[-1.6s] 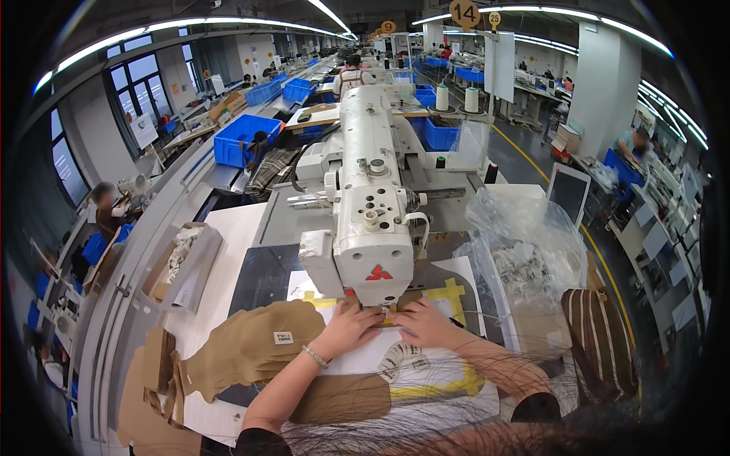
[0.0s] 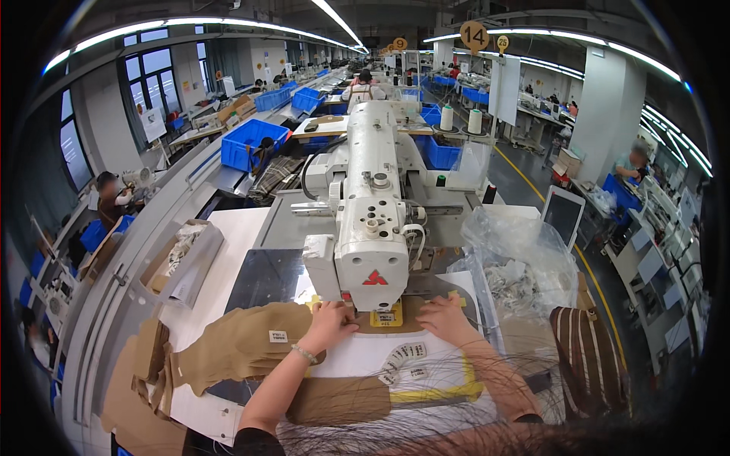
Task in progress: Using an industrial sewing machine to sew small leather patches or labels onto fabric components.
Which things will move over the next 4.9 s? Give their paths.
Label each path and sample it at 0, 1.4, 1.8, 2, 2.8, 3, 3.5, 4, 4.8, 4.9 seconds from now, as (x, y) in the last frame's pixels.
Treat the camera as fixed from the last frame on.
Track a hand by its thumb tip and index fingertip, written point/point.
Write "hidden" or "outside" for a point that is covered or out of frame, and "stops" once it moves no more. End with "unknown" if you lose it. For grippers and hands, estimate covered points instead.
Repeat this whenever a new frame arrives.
brown fabric piece with label: (386, 318) (301, 334) (301, 332) (302, 331) (282, 325) stops
green-handled thread snips: hidden hidden (358, 327) (357, 329) (406, 325) (447, 324) (473, 350) stops
left hand: (354, 327)/(350, 314) (276, 347)/(271, 336) (276, 342)/(271, 330) (275, 340)/(270, 328) (271, 345)/(252, 314) (294, 373)/(278, 347) (336, 394)/(324, 376) (355, 403)/(344, 392) (397, 380)/(416, 372) (390, 377)/(408, 369)
right hand: (422, 324)/(423, 321) (420, 343)/(421, 339) (367, 338)/(367, 324) (363, 335)/(358, 315) (416, 333)/(413, 318) (451, 335)/(454, 316) (468, 371)/(473, 353) (450, 377)/(452, 366) (424, 371)/(426, 363) (415, 367)/(416, 358)

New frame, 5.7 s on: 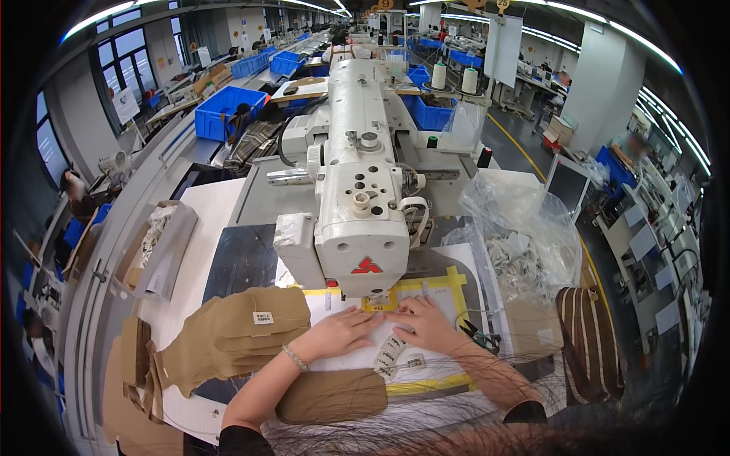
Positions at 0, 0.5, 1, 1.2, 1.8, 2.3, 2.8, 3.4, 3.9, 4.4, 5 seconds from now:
brown fabric piece: (333, 394) (333, 394) (333, 394) (333, 394) (333, 394) (333, 394) (336, 400) (334, 400) (336, 400) (343, 393) (358, 392)
left hand: (371, 345)/(383, 316) (372, 348)/(378, 311) (372, 347)/(378, 312) (372, 347)/(379, 311) (371, 346)/(379, 312) (353, 364)/(357, 330) (349, 387)/(357, 371) (349, 386)/(356, 374) (352, 390)/(359, 376) (354, 404)/(354, 378) (318, 404)/(326, 392)
right hand: (397, 333)/(388, 319) (401, 329)/(391, 317) (409, 323)/(402, 313) (407, 335)/(397, 315) (402, 340)/(389, 314) (410, 342)/(399, 319) (389, 386)/(381, 366) (384, 397)/(378, 374) (383, 404)/(376, 384) (382, 404)/(380, 394) (401, 386)/(395, 376)

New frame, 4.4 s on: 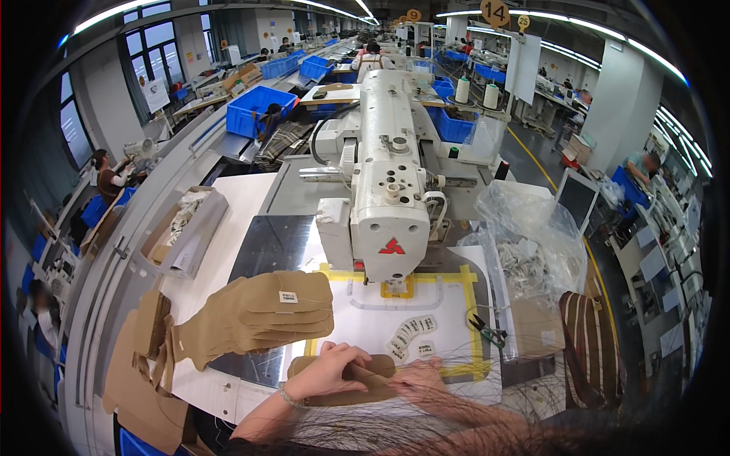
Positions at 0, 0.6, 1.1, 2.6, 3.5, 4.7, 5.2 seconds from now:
brown fabric piece: (355, 375) (368, 375) (391, 315) (397, 286) stops
left hand: (364, 386)/(366, 361) (329, 385)/(338, 374) (352, 319)/(360, 311) (354, 306)/(352, 283) (359, 328)/(358, 301) unknown
right hand: (389, 391)/(389, 381) (409, 375)/(404, 364) (433, 310)/(424, 302) (439, 299)/(437, 289) (435, 316)/(433, 304) (431, 330)/(435, 316) (426, 335)/(426, 329)

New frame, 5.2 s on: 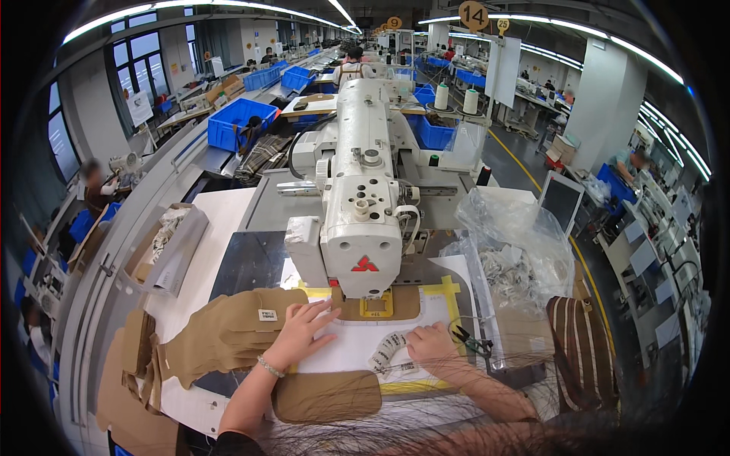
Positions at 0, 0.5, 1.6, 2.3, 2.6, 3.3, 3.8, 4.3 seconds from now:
small white printed label: (406, 339) (396, 340) (374, 303) (373, 304) (371, 305) (369, 307) (370, 307) hidden
left hand: (334, 337)/(338, 312) (366, 351)/(367, 325) (363, 329)/(371, 312) (364, 329)/(370, 313) (357, 329)/(362, 310) (350, 327)/(350, 309) (347, 327)/(349, 311) (337, 327)/(341, 313)
right hand: (410, 348)/(410, 342) (402, 345)/(400, 338) (384, 314)/(381, 311) (386, 319)/(379, 312) (386, 321)/(375, 311) (387, 315)/(379, 311) (387, 317)/(378, 313) (387, 311)/(377, 305)

